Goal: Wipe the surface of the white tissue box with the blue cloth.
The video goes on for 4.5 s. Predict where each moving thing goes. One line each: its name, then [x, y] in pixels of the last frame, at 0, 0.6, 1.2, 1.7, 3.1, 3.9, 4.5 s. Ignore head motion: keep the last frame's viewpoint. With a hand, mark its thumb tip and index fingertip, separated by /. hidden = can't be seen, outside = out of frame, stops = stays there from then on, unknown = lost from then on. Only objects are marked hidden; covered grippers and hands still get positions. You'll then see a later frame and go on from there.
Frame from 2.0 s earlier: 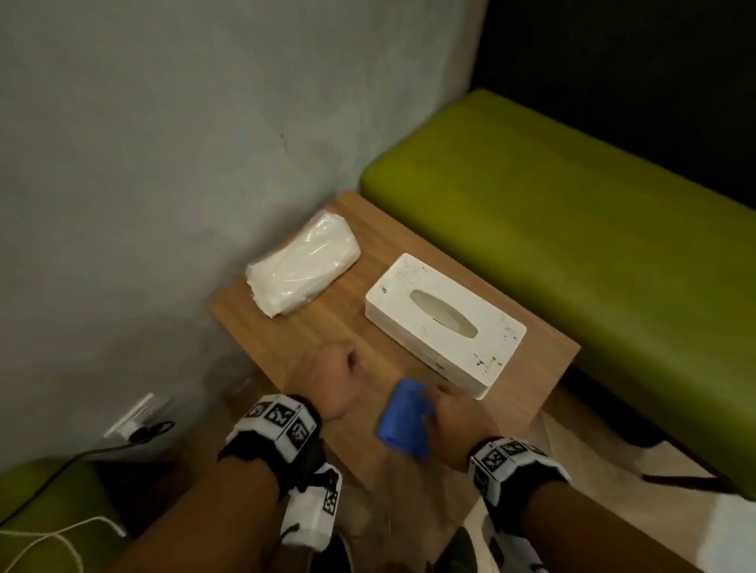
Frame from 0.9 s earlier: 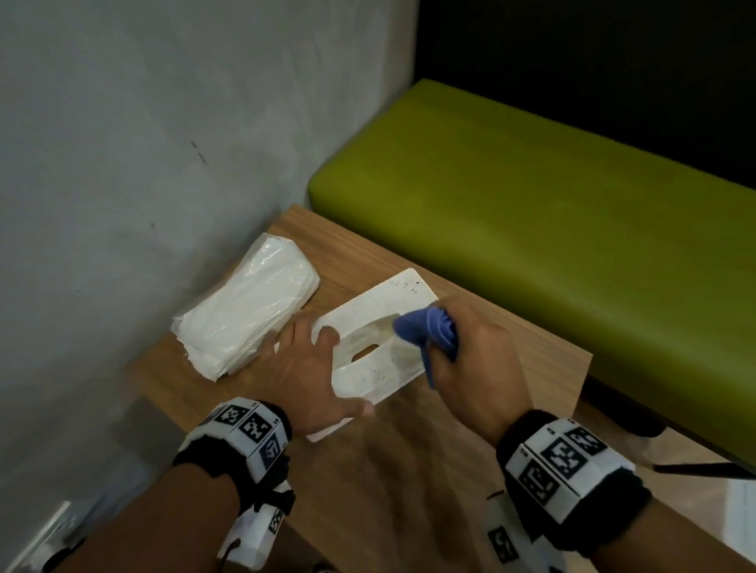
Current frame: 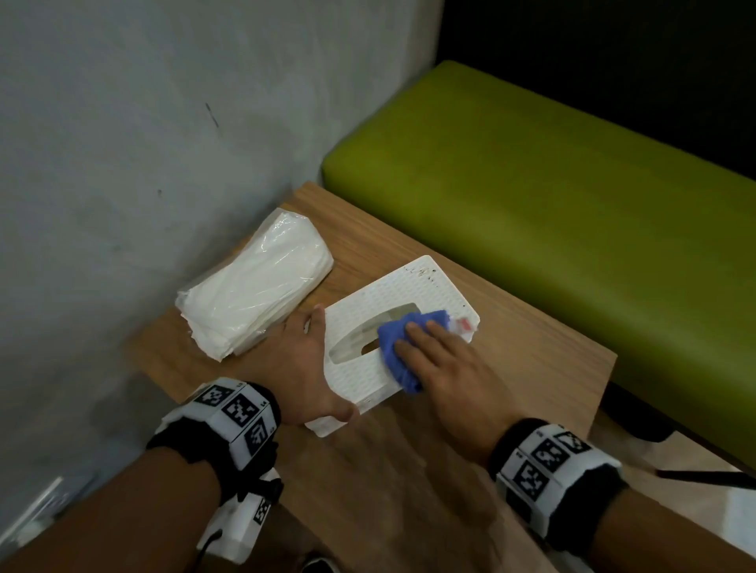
blue cloth: [408, 344] [420, 314] [377, 365] [407, 282] [451, 282] [477, 301] [463, 290]
left hand: [360, 411]/[320, 301] [365, 410]/[321, 302] [359, 418]/[310, 308] [347, 404]/[325, 292] [341, 346]/[272, 293] [339, 347]/[271, 295] [341, 344]/[268, 298]
right hand: [416, 378]/[395, 327] [413, 350]/[412, 295] [383, 397]/[365, 345] [409, 321]/[392, 277] [456, 316]/[442, 273] [487, 345]/[482, 290] [468, 323]/[460, 278]

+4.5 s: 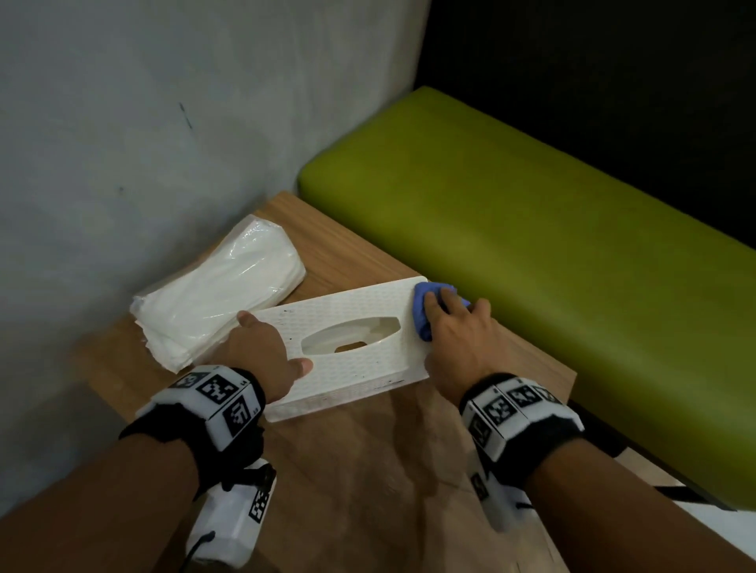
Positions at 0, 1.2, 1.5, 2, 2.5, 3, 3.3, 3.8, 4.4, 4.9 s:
white tissue box: [351, 344] [350, 345] [352, 345] [356, 342] [377, 343] [373, 346] [375, 355] [379, 353] [376, 351] [362, 339]
blue cloth: [433, 306] [432, 335] [432, 335] [435, 314] [404, 325] [402, 335] [398, 320] [399, 314] [409, 333] [426, 330]
left hand: [309, 358]/[234, 307] [311, 357]/[266, 336] [313, 359]/[252, 316] [318, 430]/[303, 312] [364, 419]/[344, 334] [338, 370]/[374, 348] [331, 396]/[369, 378] [348, 382]/[382, 361] [349, 395]/[382, 364] [367, 382]/[374, 344]
right hand: [438, 339]/[431, 294] [429, 367]/[426, 333] [430, 373]/[426, 334] [422, 360]/[423, 311] [415, 367]/[390, 323] [412, 373]/[390, 345] [405, 359]/[386, 321] [410, 349]/[395, 331] [421, 367]/[405, 333] [435, 362]/[422, 324]

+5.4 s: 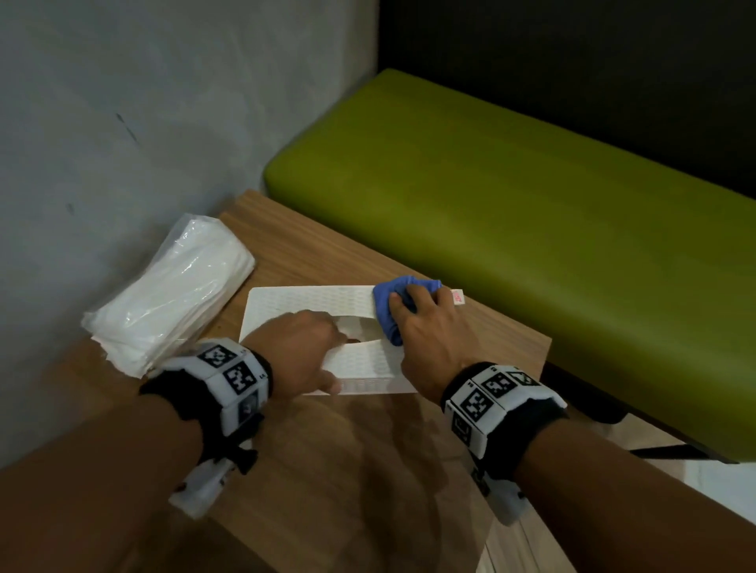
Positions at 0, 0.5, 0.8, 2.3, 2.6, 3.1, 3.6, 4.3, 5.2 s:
white tissue box: [343, 338] [334, 334] [332, 338] [347, 338] [349, 339] [350, 339] [350, 336] [338, 340] [337, 368]
blue cloth: [399, 304] [393, 303] [407, 301] [392, 345] [408, 339] [406, 343] [353, 315] [408, 299] [357, 306]
left hand: [347, 383]/[346, 341] [314, 371]/[297, 282] [308, 381]/[292, 289] [323, 392]/[312, 290] [327, 395]/[312, 294] [326, 394]/[313, 296] [326, 390]/[313, 292] [299, 405]/[312, 336] [307, 381]/[299, 341]
right hand: [409, 339]/[397, 293] [397, 339]/[393, 291] [393, 346]/[399, 289] [380, 377]/[385, 333] [393, 372]/[400, 333] [399, 373]/[401, 335] [355, 348]/[350, 309] [411, 340]/[404, 293] [352, 411]/[335, 331]

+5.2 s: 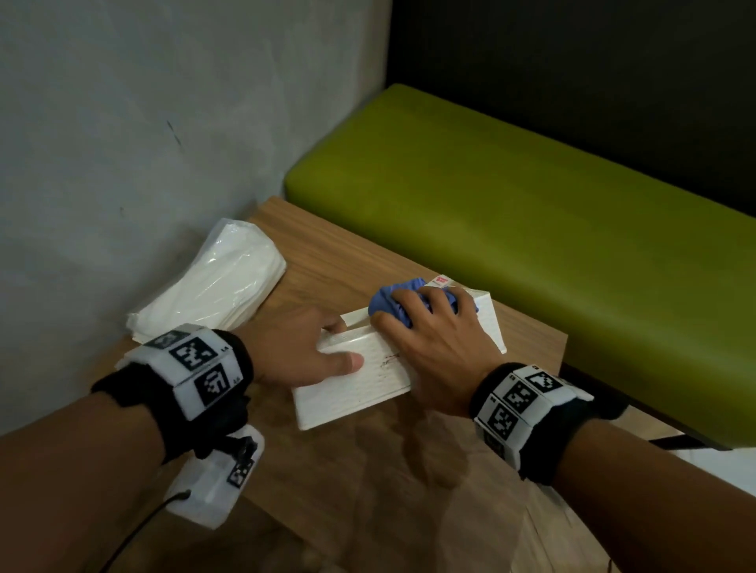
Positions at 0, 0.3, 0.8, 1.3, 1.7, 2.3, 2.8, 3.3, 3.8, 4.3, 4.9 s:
white tissue box: [390, 358] [391, 354] [372, 338] [379, 333] [379, 330] [370, 326] [377, 334] [374, 332] [375, 335] [373, 334] [379, 325]
blue cloth: [405, 301] [391, 306] [390, 300] [434, 281] [427, 272] [371, 312] [385, 285] [400, 264] [374, 307] [408, 284] [377, 292]
left hand: [371, 368]/[351, 335] [350, 403]/[348, 325] [337, 384]/[316, 333] [336, 379]/[320, 329] [335, 376]/[321, 325] [331, 366]/[318, 321] [337, 370]/[318, 328] [334, 369]/[319, 328] [338, 370]/[323, 331] [337, 371]/[324, 327] [344, 353]/[320, 318]
right hand: [403, 399]/[385, 325] [376, 373]/[375, 308] [414, 336]/[385, 309] [433, 313]/[421, 289] [431, 298]/[424, 276] [385, 332]/[366, 305] [371, 289]/[392, 265] [406, 281]/[403, 261] [374, 327]/[363, 308] [403, 295]/[400, 288] [380, 332]/[370, 277]

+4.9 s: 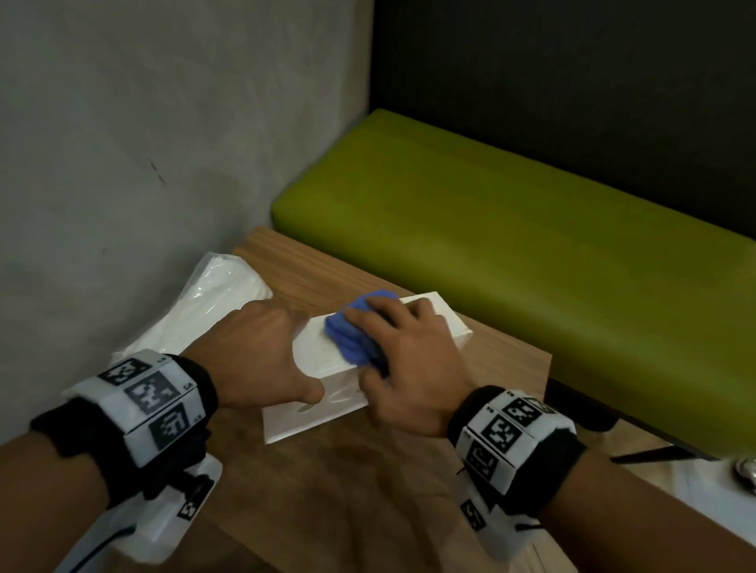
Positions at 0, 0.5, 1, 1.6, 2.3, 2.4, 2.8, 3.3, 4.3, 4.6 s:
white tissue box: [359, 362] [360, 357] [359, 327] [384, 327] [361, 329] [362, 334] [362, 337] [362, 337] [354, 353] [367, 347]
blue cloth: [358, 328] [380, 321] [413, 288] [429, 272] [401, 253] [388, 248] [412, 246] [406, 246] [388, 262] [417, 285]
left hand: [324, 394]/[302, 356] [324, 388]/[303, 317] [364, 330]/[349, 258] [364, 349]/[350, 242] [343, 372]/[319, 285] [348, 363]/[326, 283] [350, 358]/[339, 285] [361, 354]/[350, 280] [377, 341]/[362, 308] [383, 358]/[364, 313]
right hand: [361, 368]/[351, 313] [371, 359]/[371, 299] [407, 306]/[399, 261] [435, 275]/[415, 250] [420, 252]/[394, 224] [402, 256]/[376, 232] [425, 246]/[401, 254] [409, 242]/[393, 242] [398, 259]/[382, 227] [413, 314]/[406, 251]

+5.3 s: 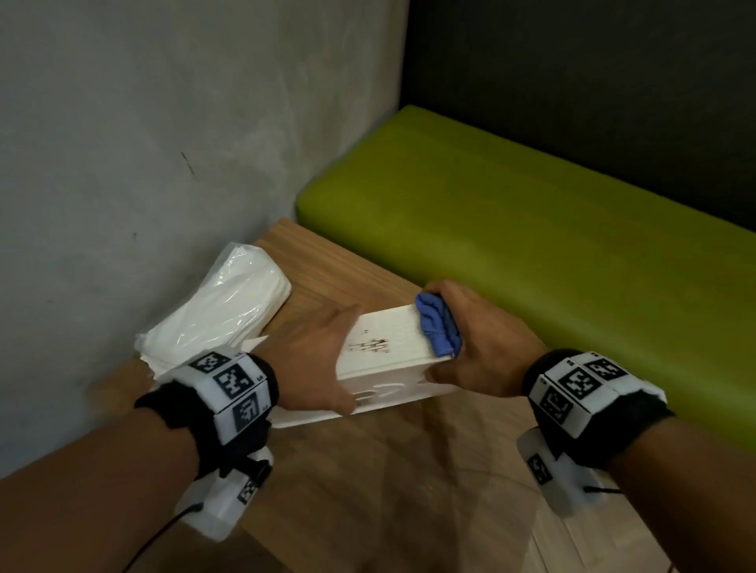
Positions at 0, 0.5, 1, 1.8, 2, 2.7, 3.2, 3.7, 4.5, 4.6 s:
white tissue box: [372, 362] [374, 365] [371, 366] [380, 364] [379, 364] [390, 358] [392, 366] [387, 357] [390, 364] [391, 364]
blue cloth: [437, 324] [380, 344] [406, 320] [422, 322] [416, 324] [399, 312] [424, 310] [473, 305] [445, 321] [441, 320]
left hand: [360, 402]/[364, 307] [356, 395]/[348, 341] [353, 387]/[344, 339] [359, 385]/[350, 339] [352, 403]/[341, 333] [348, 393]/[338, 334] [349, 402]/[340, 333] [342, 400]/[335, 332] [347, 403]/[339, 339] [351, 403]/[341, 338]
right hand: [425, 377]/[421, 297] [371, 391]/[368, 325] [388, 330]/[391, 313] [420, 319]/[414, 310] [416, 322]/[412, 311] [394, 310]/[392, 304] [417, 305]/[420, 303] [467, 302]/[471, 293] [427, 328]/[451, 303] [428, 333]/[446, 307]

